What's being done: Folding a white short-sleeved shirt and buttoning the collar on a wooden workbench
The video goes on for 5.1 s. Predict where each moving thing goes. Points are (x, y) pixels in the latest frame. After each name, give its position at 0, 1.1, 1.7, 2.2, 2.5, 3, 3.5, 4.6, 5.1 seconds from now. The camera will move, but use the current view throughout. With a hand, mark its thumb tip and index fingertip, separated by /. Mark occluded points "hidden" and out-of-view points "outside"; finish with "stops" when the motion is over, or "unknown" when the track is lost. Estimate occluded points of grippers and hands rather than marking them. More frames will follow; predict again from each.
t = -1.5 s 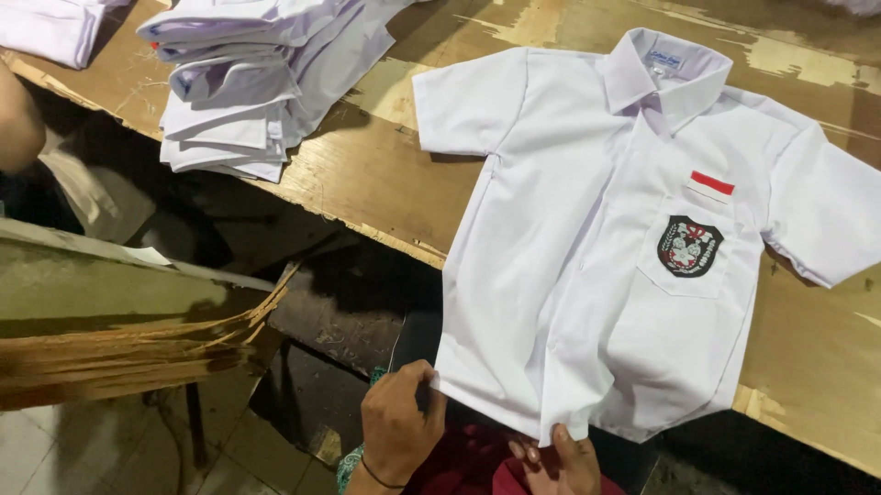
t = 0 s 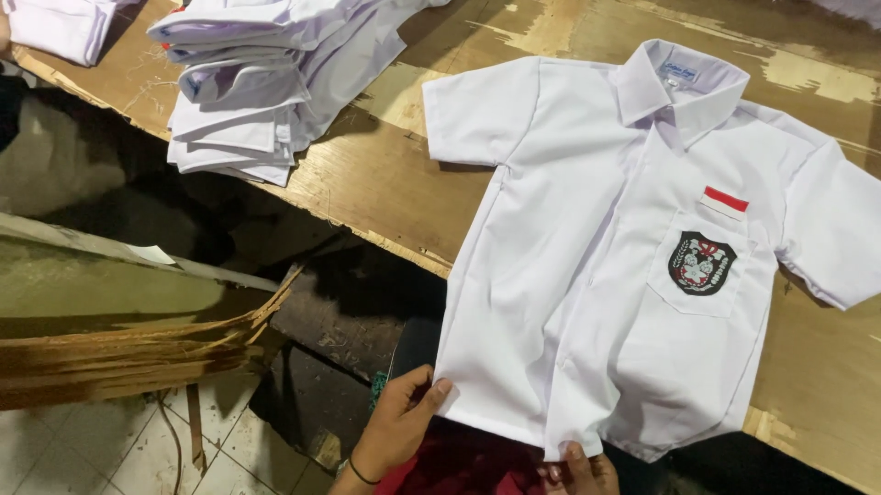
left hand: (446, 381)/(432, 407) (449, 382)/(454, 376) (440, 374)/(450, 382) (450, 379)/(457, 379) (457, 385)/(459, 373) (459, 383)/(457, 363) (460, 382)/(464, 365) (466, 385)/(466, 381) (467, 383)/(467, 383)
right hand: (571, 441)/(565, 433) (568, 434)/(554, 454) (567, 434)/(549, 456) (562, 435)/(549, 454) (562, 435)/(552, 450) (561, 436)/(553, 451) (559, 435)/(549, 454) (561, 434)/(553, 449) (559, 432)/(547, 454)

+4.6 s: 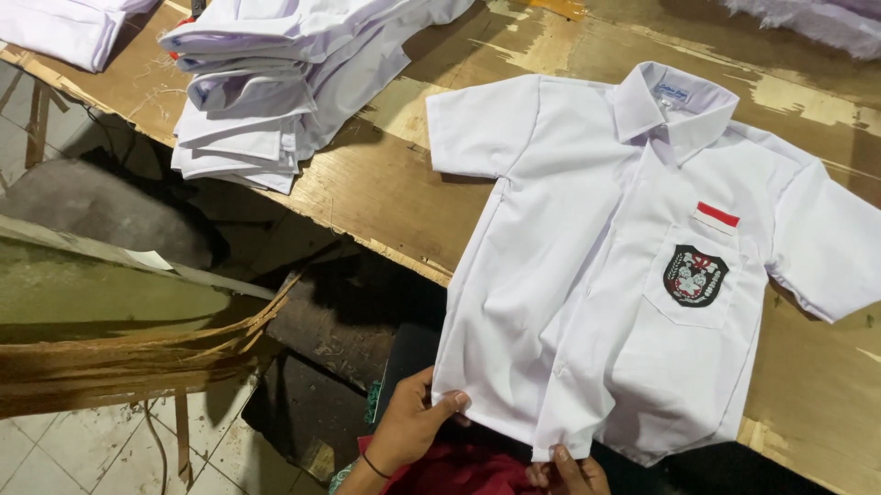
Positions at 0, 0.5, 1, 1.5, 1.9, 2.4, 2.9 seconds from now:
white short-sleeved shirt with pocket badge: (622, 260) (623, 260) (617, 259) (605, 264) (599, 262) (612, 251) (614, 244)
left hand: (467, 394)/(466, 390) (468, 392)/(467, 392) (504, 420)/(521, 423) (528, 439)/(515, 409) (530, 443)/(527, 413) (516, 434)/(513, 447) (537, 460)/(520, 418)
right hand: (559, 445)/(551, 460) (557, 443)/(545, 466) (551, 444)/(537, 474) outside/(526, 492) (715, 249)/(720, 223) (640, 115)/(664, 121) (654, 91)/(668, 109)

